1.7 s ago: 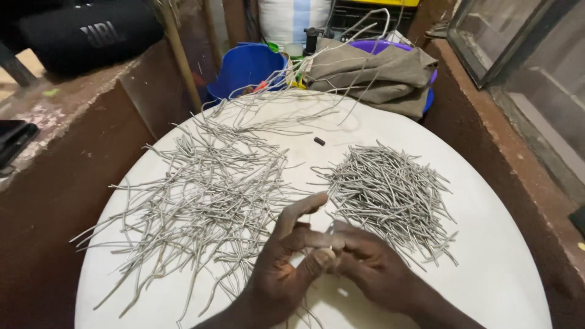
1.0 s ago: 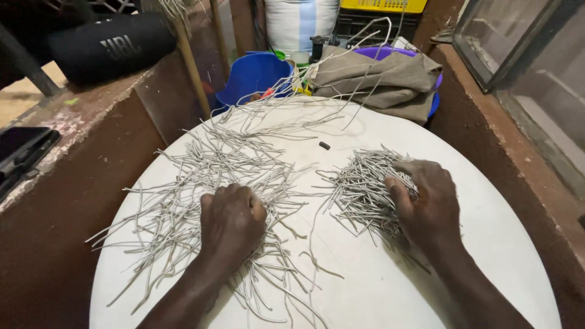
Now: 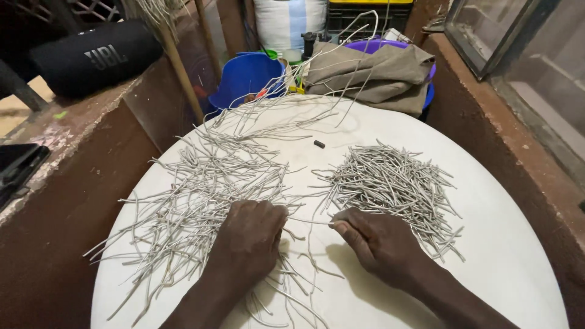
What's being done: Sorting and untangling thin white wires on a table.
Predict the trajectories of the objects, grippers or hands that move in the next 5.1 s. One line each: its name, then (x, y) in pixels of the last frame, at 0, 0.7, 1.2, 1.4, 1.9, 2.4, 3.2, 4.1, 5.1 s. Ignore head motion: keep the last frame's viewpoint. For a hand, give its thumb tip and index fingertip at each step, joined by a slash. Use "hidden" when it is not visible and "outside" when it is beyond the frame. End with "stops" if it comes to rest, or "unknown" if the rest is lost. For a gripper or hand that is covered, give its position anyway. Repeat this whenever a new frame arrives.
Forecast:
thin white wire: (308, 221) (296, 224) (320, 234) (309, 230) (326, 244) (326, 247) (316, 235) (310, 241) (314, 236)
left hand: (279, 221)/(280, 225) (282, 215)/(292, 219) (298, 237)/(299, 241) (291, 225)/(301, 229) (297, 256)/(300, 259) (297, 260)/(293, 261) (294, 233)/(309, 233) (283, 232)/(294, 219) (301, 231)/(311, 242)
right hand: (340, 226)/(338, 230) (311, 241)/(302, 257) (341, 237)/(350, 259) (313, 246)/(325, 273) (347, 247)/(360, 264) (347, 266)/(357, 270) (333, 239)/(332, 259) (343, 248)/(336, 243) (314, 251)/(315, 272)

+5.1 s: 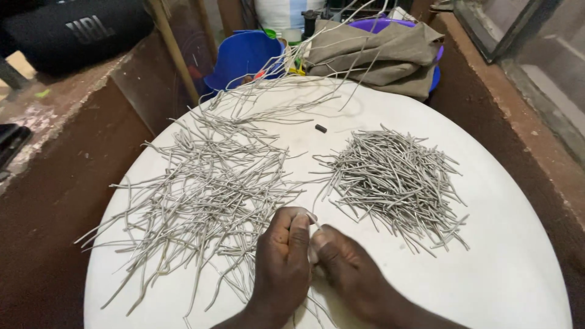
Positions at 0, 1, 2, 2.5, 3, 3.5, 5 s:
thin white wire: (316, 223) (317, 228) (320, 234) (324, 251) (326, 253) (324, 254) (335, 243)
left hand: (303, 218)/(312, 229) (309, 230)/(323, 226) (310, 237)/(314, 230) (305, 259)/(311, 257) (315, 268)/(308, 258) (310, 279)/(308, 267) (325, 246)/(326, 245)
right hand: (316, 238)/(317, 260) (330, 222)/(332, 254) (331, 231)/(354, 258) (334, 250)/(362, 268) (335, 247)/(364, 267) (331, 251)/(361, 273) (346, 235)/(359, 262)

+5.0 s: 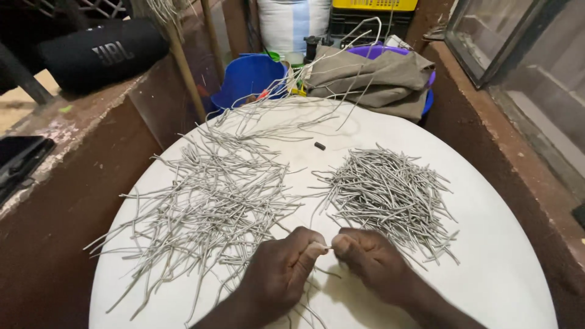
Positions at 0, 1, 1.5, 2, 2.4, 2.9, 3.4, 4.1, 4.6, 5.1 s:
thin white wire: (329, 248) (315, 260) (319, 268) (315, 253) (331, 253) (410, 182) hidden hidden hidden hidden
thin white wire: hidden hidden hidden hidden hidden hidden hidden hidden (261, 180) (296, 200)
left hand: (319, 250)/(320, 250) (305, 267)/(293, 276) (304, 286)/(300, 283) (294, 271)/(289, 268) (325, 252)/(340, 255) (309, 231)/(313, 214) (190, 154)/(200, 147) (214, 167)/(215, 170) (240, 192)/(244, 192) (269, 216)/(273, 221)
right hand: (339, 240)/(351, 267) (320, 257)/(348, 271) (325, 269)/(341, 276) (328, 255)/(345, 265) (316, 266)/(317, 289) (398, 174)/(409, 190) (381, 177)/(380, 169) (373, 187)/(368, 183) (369, 191)/(366, 186) (340, 216)/(338, 195)

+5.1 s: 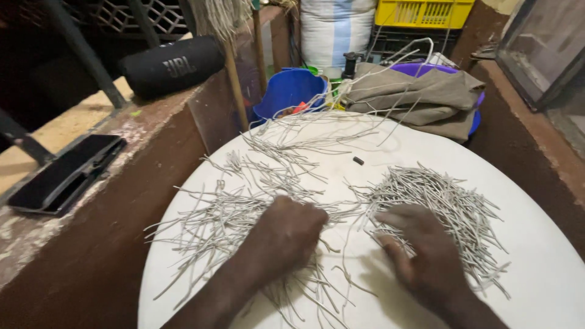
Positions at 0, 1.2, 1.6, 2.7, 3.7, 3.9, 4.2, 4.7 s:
thin white wire: (336, 216) (359, 240) (353, 229) (352, 234) (356, 241) (371, 255) (366, 252) (364, 252)
left hand: (309, 229)/(313, 234) (340, 244)/(338, 247) (345, 229)/(352, 231) (345, 233)/(360, 232) (333, 238)/(346, 220) (354, 260)/(364, 250) (347, 267)/(356, 254) (350, 257)/(344, 264)
right hand: (380, 237)/(380, 215) (378, 246)/(372, 244) (363, 249)/(347, 246) (356, 254)/(342, 260) (377, 261)/(385, 276) (377, 262)/(381, 270) (379, 254)/(373, 244) (377, 252)/(379, 261)

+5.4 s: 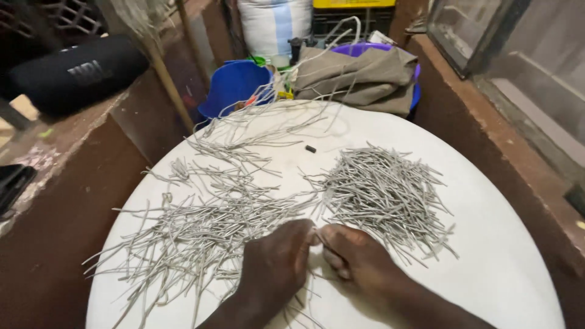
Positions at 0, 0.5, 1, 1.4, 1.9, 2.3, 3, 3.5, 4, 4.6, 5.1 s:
thin white wire: (317, 231) (320, 251) (324, 267) (320, 248) (319, 253) (335, 232) (315, 233) hidden hidden hidden hidden
left hand: (309, 234)/(313, 230) (308, 252)/(303, 265) (303, 276)/(307, 276) (304, 261)/(308, 253) (310, 263)/(301, 263) (303, 242)/(316, 250) (312, 239)/(328, 241) (315, 235)/(326, 213) (193, 178)/(200, 159) (208, 165)/(207, 170) (302, 226)/(309, 213)
right hand: (323, 226)/(325, 249) (332, 246)/(344, 266) (330, 265)/(337, 279) (335, 245)/(334, 263) (329, 248)/(335, 267) (351, 229)/(348, 248) (304, 255)/(297, 262) (378, 189)/(376, 189) (371, 174)/(374, 163) (363, 194)/(357, 192) (330, 224)/(334, 223)

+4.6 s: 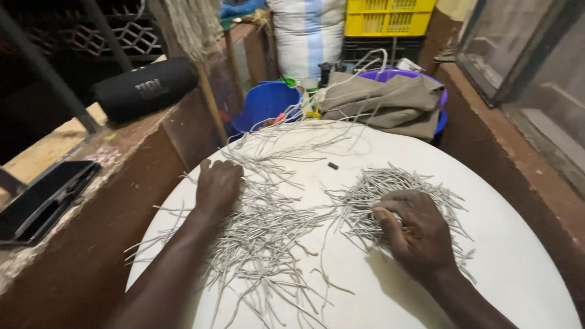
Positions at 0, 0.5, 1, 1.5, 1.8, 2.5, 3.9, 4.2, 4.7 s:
thin white wire: hidden (333, 234) (335, 235) (338, 240) (336, 233) (343, 243) (338, 248) (348, 280) (343, 271)
left hand: (239, 175)/(237, 181) (322, 237)/(329, 226) (322, 241)/(311, 250) (327, 241)/(326, 241) (325, 232)/(338, 229) (333, 246)/(337, 252) (332, 243)/(338, 249) (320, 291)/(330, 281) (325, 286)/(325, 274)
right hand: (381, 212)/(376, 209) (348, 239)/(352, 238) (352, 243)/(345, 236) (350, 243)/(346, 255) (346, 240)/(339, 269) (353, 248)/(358, 277) (347, 252)/(347, 277) (357, 283)/(385, 299) (349, 274)/(374, 297)

